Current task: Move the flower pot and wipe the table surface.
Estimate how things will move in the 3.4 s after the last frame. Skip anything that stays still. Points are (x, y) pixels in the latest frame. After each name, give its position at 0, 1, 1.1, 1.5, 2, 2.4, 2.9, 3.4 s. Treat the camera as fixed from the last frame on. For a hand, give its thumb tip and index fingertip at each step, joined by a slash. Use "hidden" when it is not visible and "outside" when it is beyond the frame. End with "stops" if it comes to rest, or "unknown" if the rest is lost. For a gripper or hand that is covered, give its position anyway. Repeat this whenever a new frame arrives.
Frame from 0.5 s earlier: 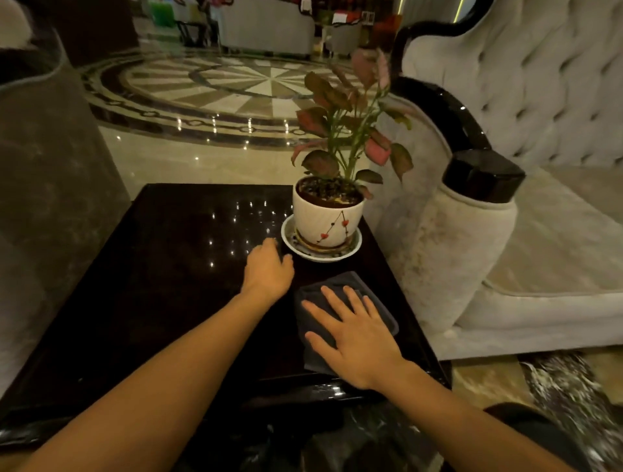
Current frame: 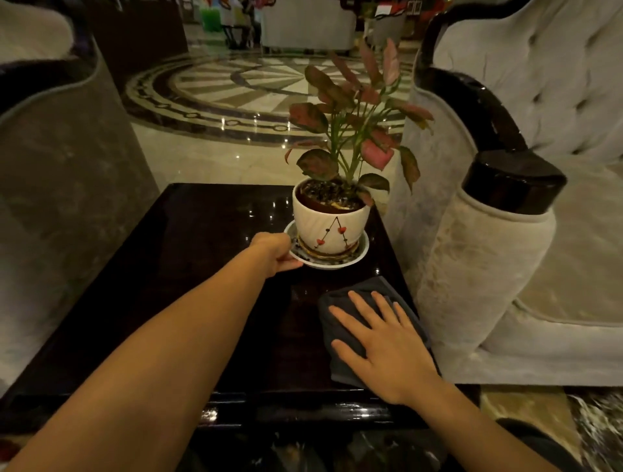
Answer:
white flower pot with plant and saucer: (331, 223) (207, 220) (215, 218) (235, 214) (240, 221) stops
dark gray cleaning cloth: (368, 329) (274, 290) (275, 315) (279, 351) (307, 410) (385, 461) (371, 393) (383, 382)
left hand: (290, 248)/(294, 244) (178, 255)/(182, 251) (186, 254)/(189, 250) (221, 257)/(211, 248) (302, 335)/(290, 348) (352, 426)/(360, 409) (342, 362)/(359, 358) (390, 397)/(379, 340)
right hand: (335, 340)/(332, 302) (245, 311)/(238, 280) (247, 343)/(235, 306) (249, 381)/(236, 338) (296, 444)/(278, 422) (377, 396)/(367, 406) (417, 374)/(405, 367) (408, 361)/(415, 352)

